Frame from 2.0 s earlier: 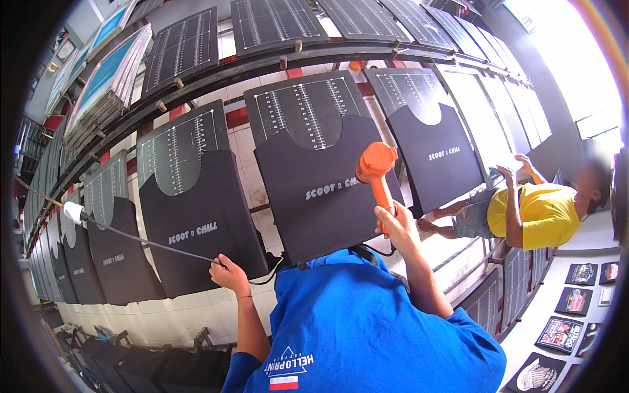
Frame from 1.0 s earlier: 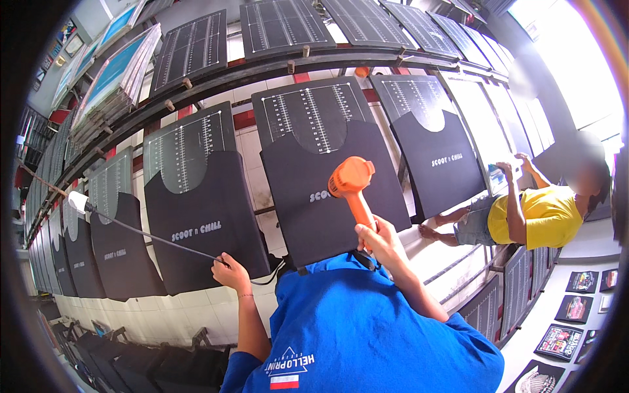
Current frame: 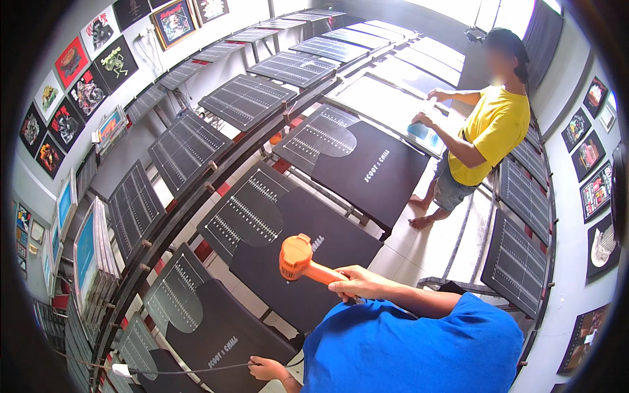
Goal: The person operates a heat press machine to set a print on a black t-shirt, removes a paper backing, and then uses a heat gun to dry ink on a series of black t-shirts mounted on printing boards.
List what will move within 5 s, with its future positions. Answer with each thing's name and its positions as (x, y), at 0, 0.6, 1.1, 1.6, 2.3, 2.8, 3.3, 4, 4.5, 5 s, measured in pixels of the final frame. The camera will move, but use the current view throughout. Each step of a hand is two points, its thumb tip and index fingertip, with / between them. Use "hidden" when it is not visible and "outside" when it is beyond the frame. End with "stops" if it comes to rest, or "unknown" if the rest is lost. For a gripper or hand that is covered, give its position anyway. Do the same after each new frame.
orange heat gun: (302, 261) (315, 247) (299, 262) (290, 276) (292, 271) (310, 254) (333, 226) (334, 223) (305, 261) (281, 282)
right hand: (330, 288)/(328, 286) (335, 277)/(336, 275) (325, 288)/(326, 288) (321, 298)/(322, 297) (321, 294)/(323, 293) (336, 283)/(336, 281) (352, 254)/(355, 257) (354, 249)/(355, 252) (332, 284)/(335, 283) (317, 294)/(320, 291)

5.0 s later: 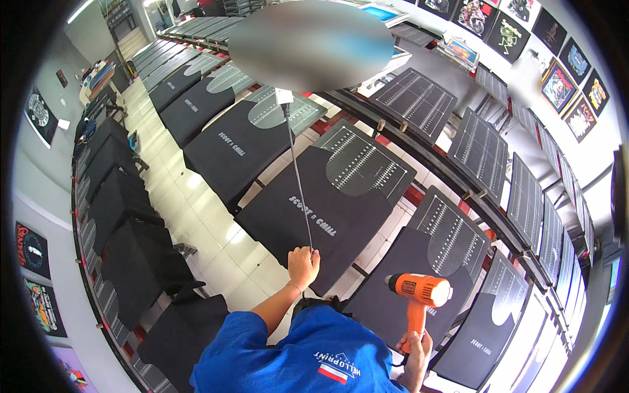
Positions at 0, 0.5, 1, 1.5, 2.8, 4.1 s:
orange heat gun: (420, 295) (413, 302) (435, 314) (471, 327) (498, 355) (498, 354)
black power cord with white plug: (299, 182) (287, 177) (287, 178) (293, 186) (358, 250) (357, 250)
left hand: (317, 251)/(312, 256) (313, 248)/(308, 249) (306, 240)/(301, 244) (311, 248)/(306, 258) (373, 305)/(366, 306) (372, 306)/(365, 306)
right hand: (413, 330)/(409, 329) (396, 335)/(398, 327) (416, 345)/(413, 336) (452, 356)/(448, 348) (486, 377)/(482, 374) (487, 377)/(483, 373)

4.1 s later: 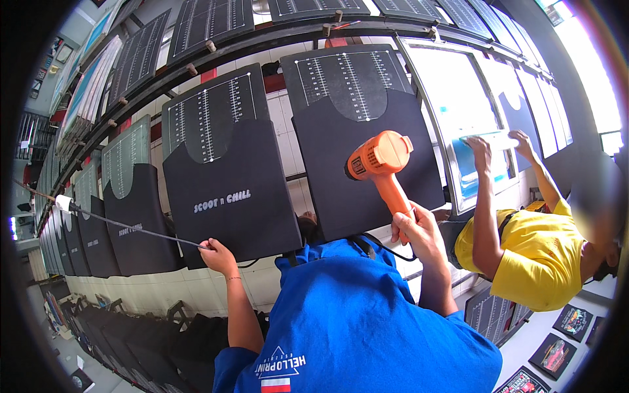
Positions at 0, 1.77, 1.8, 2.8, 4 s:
orange heat gun: (381, 166) (393, 159) (393, 159) (394, 160) (412, 150)
black power cord with white plug: (140, 230) hidden hidden (139, 227) (156, 239)
right hand: (394, 214)/(391, 207) (398, 206)/(396, 206) (397, 206)/(395, 206) (400, 202)/(399, 203) (429, 192)/(423, 191)

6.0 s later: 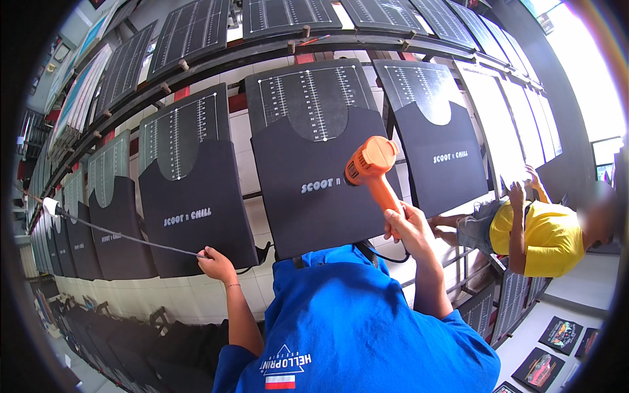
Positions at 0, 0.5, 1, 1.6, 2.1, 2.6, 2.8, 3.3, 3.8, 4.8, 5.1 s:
orange heat gun: (374, 170) (373, 169) (381, 171) (389, 167) (392, 167) (391, 170) (393, 171) (391, 171) (390, 168) (362, 176) (347, 179)
right hand: (386, 211)/(384, 214) (381, 213)/(381, 214) (387, 214)/(387, 215) (398, 206)/(397, 212) (399, 206)/(397, 211) (401, 209)/(399, 213) (400, 211)/(398, 214) (394, 213)/(393, 215) (392, 211)/(392, 214) (372, 217)/(373, 220) (362, 218)/(360, 218)

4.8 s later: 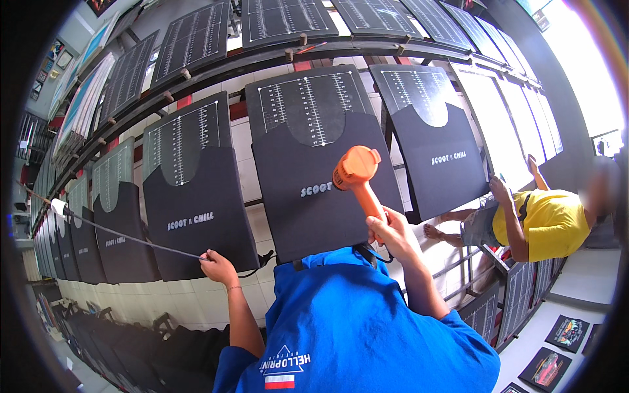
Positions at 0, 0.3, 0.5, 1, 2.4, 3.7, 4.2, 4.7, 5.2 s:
orange heat gun: (358, 178) (343, 181) (337, 182) (312, 190) (468, 151) stops
black power cord with white plug: (136, 239) (132, 238) (133, 238) (131, 237) (155, 227) (159, 234) (157, 228) (158, 230) (162, 228)
left hand: (208, 251)/(209, 254) (208, 250)/(209, 254) (209, 251)/(209, 254) (207, 251)/(207, 254) (250, 244)/(246, 247) stops
right hand: (368, 218)/(370, 221) (358, 219)/(358, 220) (351, 225)/(348, 217) (333, 233)/(332, 224) (476, 181)/(470, 186) stops

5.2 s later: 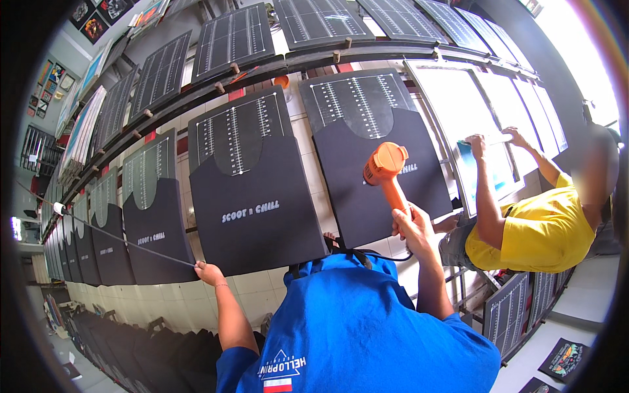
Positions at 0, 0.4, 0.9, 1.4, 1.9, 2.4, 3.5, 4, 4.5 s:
orange heat gun: (387, 172) (390, 171) (396, 168) (397, 168) (404, 166) (412, 163) (387, 173) (380, 172) (275, 196)
right hand: (394, 210)/(393, 212) (400, 206)/(398, 209) (402, 204)/(401, 207) (404, 204)/(402, 207) (409, 200)/(407, 206) (415, 199)/(413, 203) (400, 209)/(398, 213) (382, 211)/(383, 211) (296, 230)/(300, 225)

